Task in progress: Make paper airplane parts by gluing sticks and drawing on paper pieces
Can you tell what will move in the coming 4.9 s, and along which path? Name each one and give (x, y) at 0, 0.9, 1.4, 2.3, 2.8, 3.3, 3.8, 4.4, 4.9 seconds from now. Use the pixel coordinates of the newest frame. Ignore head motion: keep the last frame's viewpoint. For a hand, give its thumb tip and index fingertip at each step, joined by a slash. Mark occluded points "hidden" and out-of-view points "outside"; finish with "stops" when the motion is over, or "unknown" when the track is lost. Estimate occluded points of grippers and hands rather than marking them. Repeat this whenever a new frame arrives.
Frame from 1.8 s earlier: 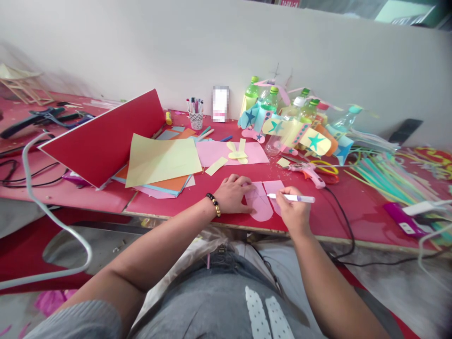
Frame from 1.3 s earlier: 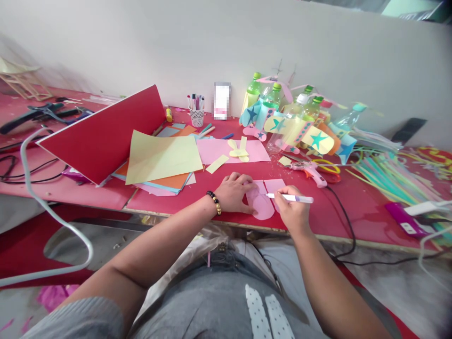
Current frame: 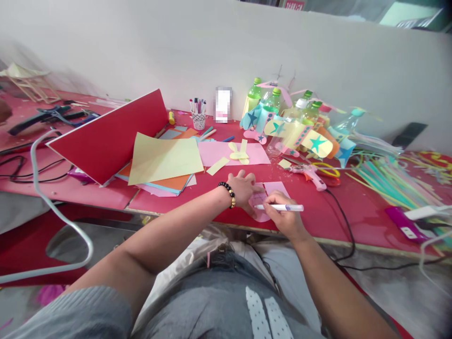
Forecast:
white marker with purple tip: (280, 207) (275, 204) (289, 205) (293, 204) (295, 207) (280, 204) (278, 207) (281, 207) (286, 201)
right hand: (265, 203)/(267, 209) (260, 201)/(259, 203) (276, 201)/(278, 210) (280, 199)/(281, 207) (283, 203)/(284, 210) (266, 200)/(267, 204) (264, 203)/(266, 208) (266, 203)/(268, 210) (275, 196)/(275, 202)

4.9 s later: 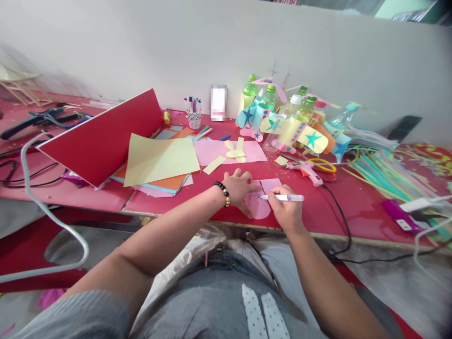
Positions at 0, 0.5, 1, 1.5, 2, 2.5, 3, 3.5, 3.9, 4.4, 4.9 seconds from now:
white marker with purple tip: (282, 198) (293, 196) (295, 200) (288, 201) (292, 201) (289, 202) (289, 201) (285, 196) (275, 201) stops
left hand: (249, 217)/(264, 189) (250, 217)/(263, 186) (259, 233)/(263, 211) (258, 233)/(262, 213) (258, 233)/(262, 214) (258, 232)/(262, 214) (257, 232)/(262, 214) (256, 231)/(262, 213) (256, 231)/(259, 214) stops
right hand: (272, 193)/(272, 199) (280, 189)/(279, 192) (281, 197)/(281, 202) (275, 198)/(276, 205) (279, 198)/(279, 205) (277, 199)/(278, 205) (276, 198)/(277, 205) (273, 193)/(273, 193) (265, 198)/(265, 200) stops

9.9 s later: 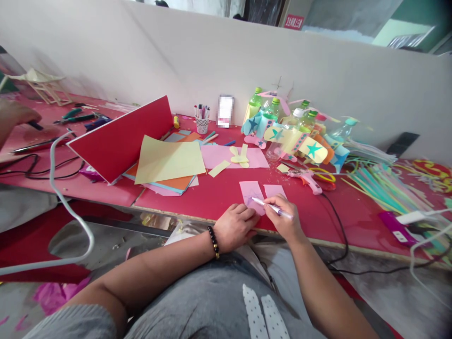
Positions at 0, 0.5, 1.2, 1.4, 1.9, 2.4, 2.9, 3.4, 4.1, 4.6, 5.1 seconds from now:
white marker with purple tip: (273, 207) (279, 202) (274, 205) (278, 203) (278, 204) (279, 202) (279, 203) (281, 206) (283, 204) (277, 204) (280, 207)
plain pink paper wing: (278, 199) (278, 199) (278, 199) (278, 199) (278, 199) (278, 199) (278, 199) (278, 199) (286, 201) (292, 206) (294, 206)

